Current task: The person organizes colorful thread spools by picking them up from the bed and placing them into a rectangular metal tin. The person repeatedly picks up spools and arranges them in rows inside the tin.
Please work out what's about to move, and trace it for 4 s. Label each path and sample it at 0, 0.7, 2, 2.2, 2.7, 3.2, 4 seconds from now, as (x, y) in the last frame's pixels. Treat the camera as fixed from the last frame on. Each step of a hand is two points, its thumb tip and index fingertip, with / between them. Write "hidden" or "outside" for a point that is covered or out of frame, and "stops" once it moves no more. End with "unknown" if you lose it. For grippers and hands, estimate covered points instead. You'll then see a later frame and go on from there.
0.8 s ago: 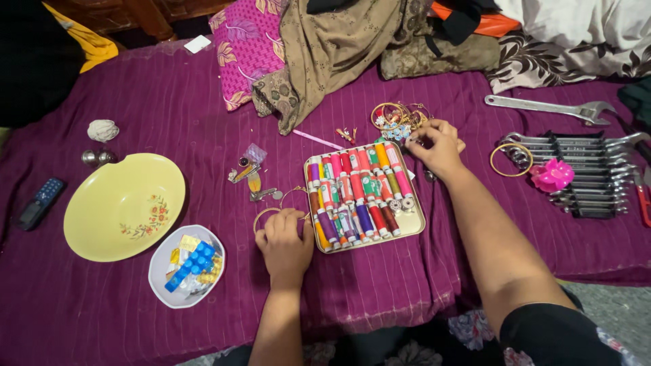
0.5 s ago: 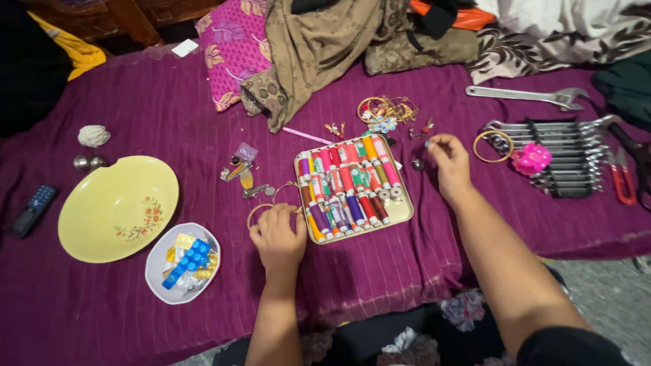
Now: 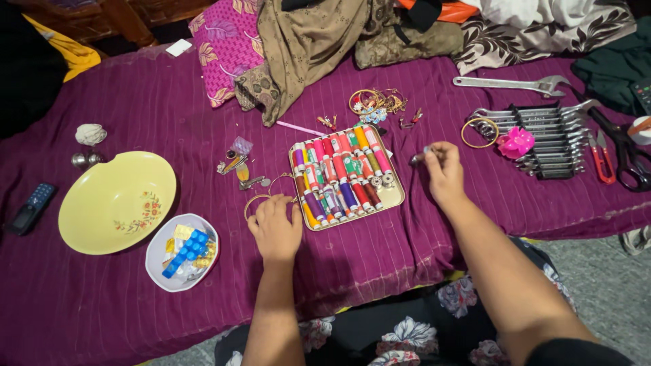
small metal bobbin: (416, 160) (416, 161) (413, 160) (403, 168) (393, 186) (381, 192) (381, 192)
right hand: (429, 154)/(432, 148) (424, 155)/(428, 150) (409, 169)/(411, 156) (404, 179)/(401, 164) (398, 196)/(393, 187) (395, 203)/(391, 201) (404, 186)/(398, 176)

